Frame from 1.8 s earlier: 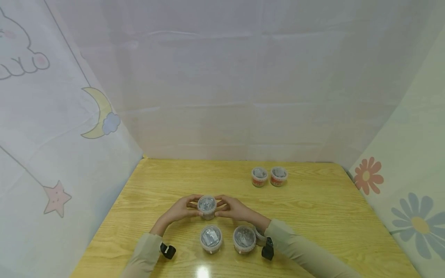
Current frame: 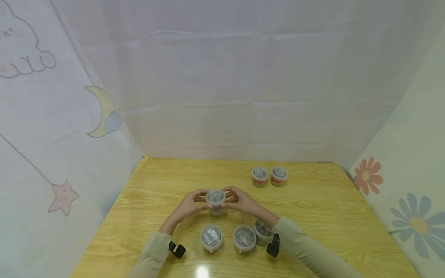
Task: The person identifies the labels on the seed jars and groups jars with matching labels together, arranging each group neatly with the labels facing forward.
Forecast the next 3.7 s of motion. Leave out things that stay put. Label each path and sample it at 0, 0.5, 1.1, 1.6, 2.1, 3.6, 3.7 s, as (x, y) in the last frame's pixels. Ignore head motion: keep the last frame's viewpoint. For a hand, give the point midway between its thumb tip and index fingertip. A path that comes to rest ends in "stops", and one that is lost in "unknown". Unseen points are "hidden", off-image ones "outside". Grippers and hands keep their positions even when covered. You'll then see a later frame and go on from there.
clear seed jar with purple label: (216, 200) (219, 197) (222, 194) (227, 190) (232, 187) (241, 185) (241, 185)
left hand: (216, 200) (219, 196) (222, 192) (228, 188) (232, 186) (243, 183) (243, 183)
right hand: (226, 199) (230, 196) (234, 192) (239, 189) (244, 186) (252, 184) (253, 185)

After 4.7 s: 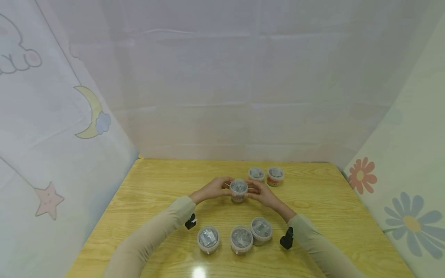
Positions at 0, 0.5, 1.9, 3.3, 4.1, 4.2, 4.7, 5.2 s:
left hand: (241, 188) (241, 188) (240, 188) (231, 187) (229, 191) (229, 191) (228, 192) (228, 194)
right hand: (249, 188) (250, 189) (249, 189) (257, 193) (258, 195) (259, 196) (260, 199) (261, 202)

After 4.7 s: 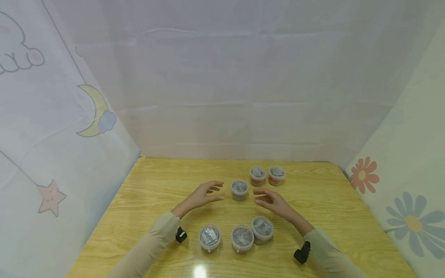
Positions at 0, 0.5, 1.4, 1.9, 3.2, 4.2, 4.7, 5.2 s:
left hand: (228, 191) (229, 193) (234, 203) (237, 208) (251, 223) (257, 229) stops
right hand: (260, 198) (262, 200) (263, 203) (264, 207) (268, 218) (269, 225) stops

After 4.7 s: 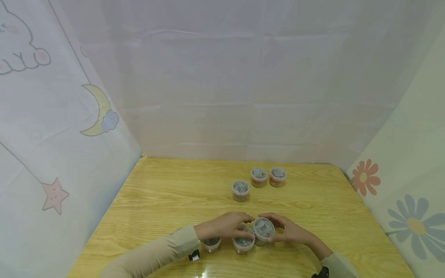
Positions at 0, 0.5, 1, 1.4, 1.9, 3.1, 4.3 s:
clear seed jar with purple label: (264, 230) (263, 231) (263, 228) (261, 223) (260, 217) (251, 203) (243, 197)
left hand: (260, 229) (261, 231) (262, 229) (261, 223) (262, 217) (255, 203) (245, 195)
right hand: (270, 227) (269, 227) (268, 225) (266, 220) (266, 214) (257, 200) (252, 192)

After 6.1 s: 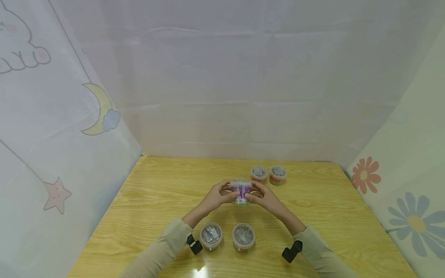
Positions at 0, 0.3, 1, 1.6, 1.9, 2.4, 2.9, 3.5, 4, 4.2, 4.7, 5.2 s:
clear seed jar with purple label: (241, 192) (242, 192) (242, 192) (242, 190) (241, 188) (240, 187) (243, 189) (243, 189) (244, 187) (245, 187) (247, 186) (249, 185)
right hand: (251, 189) (252, 190) (253, 189) (253, 187) (254, 184) (250, 185) (253, 185) (254, 184) (255, 183) (256, 183) (258, 182) (261, 181)

